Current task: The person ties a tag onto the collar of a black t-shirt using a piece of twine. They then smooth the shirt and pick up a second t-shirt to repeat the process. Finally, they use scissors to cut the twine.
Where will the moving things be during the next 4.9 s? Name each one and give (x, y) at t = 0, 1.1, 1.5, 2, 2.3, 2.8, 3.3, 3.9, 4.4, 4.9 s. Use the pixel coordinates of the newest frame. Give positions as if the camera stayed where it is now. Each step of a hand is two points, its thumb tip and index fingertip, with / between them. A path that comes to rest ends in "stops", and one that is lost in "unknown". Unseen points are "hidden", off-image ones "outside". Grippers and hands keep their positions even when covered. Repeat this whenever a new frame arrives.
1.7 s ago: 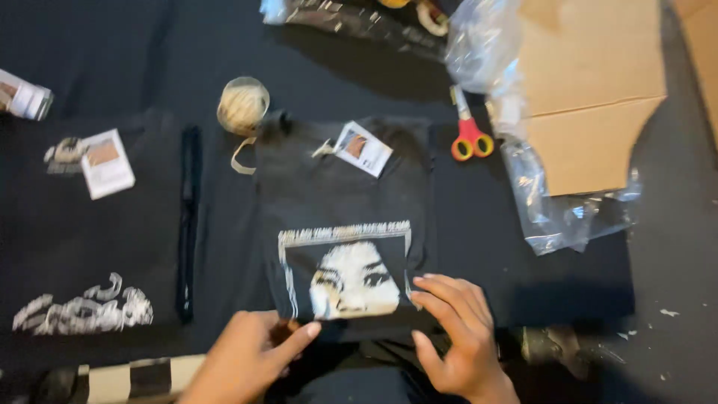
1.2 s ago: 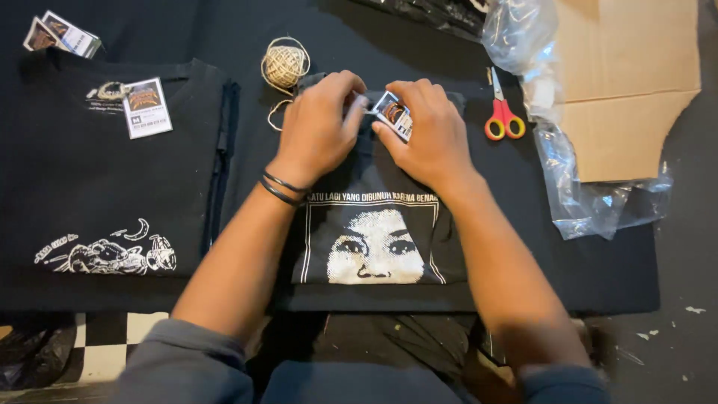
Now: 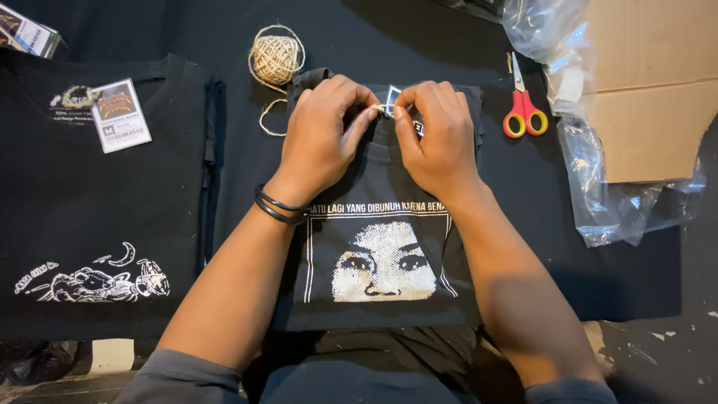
red-handled scissors: (522, 105) (521, 102) (515, 91) (404, 167) (393, 144) (392, 139) (388, 139) (386, 139) (389, 139) (386, 131)
short piece of twine: (380, 108) (378, 105) (379, 107) (376, 107) (375, 104) (374, 104) (374, 104) (369, 101) stops
left hand: (375, 110)/(374, 111) (374, 111)/(373, 112) (376, 112)/(374, 114) (373, 109)/(375, 109) (373, 108)/(372, 104) (374, 108)/(373, 106) (373, 105)/(375, 104) (364, 100)/(367, 102) (366, 103)/(367, 106) (363, 96)/(367, 98)
right hand: (402, 110)/(400, 114) (518, 121)/(536, 110) (523, 115)/(517, 103) (394, 186)/(394, 176) (390, 144)/(387, 164) (385, 153)/(387, 151) (378, 159)/(385, 147) (378, 162)/(385, 151) (380, 159)/(390, 149) (377, 153)/(382, 143)

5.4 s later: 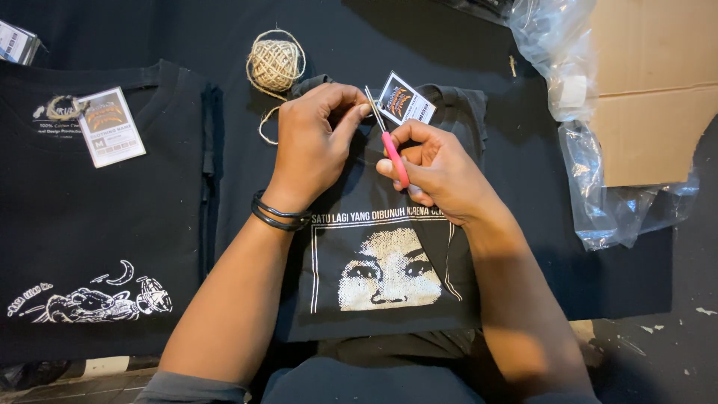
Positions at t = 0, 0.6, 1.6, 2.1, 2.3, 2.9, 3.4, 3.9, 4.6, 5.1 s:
red-handled scissors: (388, 141) (390, 147) (410, 159) (483, 132) (503, 142) (514, 142) stops
white printed hang tag: (405, 102) (405, 102) (405, 102) (405, 102) (405, 102) (405, 115) (408, 127) (409, 130) (418, 132) (487, 115)
short piece of twine: (371, 107) (371, 110) (372, 108) (372, 113) (372, 114) (371, 114) (362, 100) (325, 80) hidden hidden
left hand: (366, 105)/(369, 108) (366, 111)/(367, 112) (366, 109)/(364, 116) (366, 114)/(366, 119) (366, 116)/(366, 121) (364, 115)/(364, 120) (355, 102)/(356, 109) (319, 85)/(322, 94) (394, 149)/(386, 123) (383, 122)/(379, 116)
right hand: (379, 165)/(385, 152) (381, 165)/(397, 160) (406, 188)/(404, 169) (465, 165)/(498, 148) (494, 170)/(503, 175) (387, 150)/(411, 64) (386, 142)/(416, 78) (386, 144)/(415, 82) (401, 142)/(431, 88) (458, 119)/(515, 66)

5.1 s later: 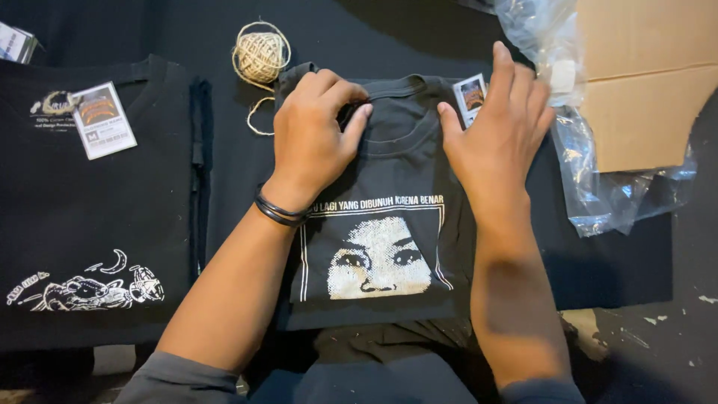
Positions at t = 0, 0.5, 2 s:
white printed hang tag: (472, 99) (485, 106) (485, 106)
right hand: (444, 105)/(497, 47) (400, 129)/(399, 120) (414, 61)/(407, 101)

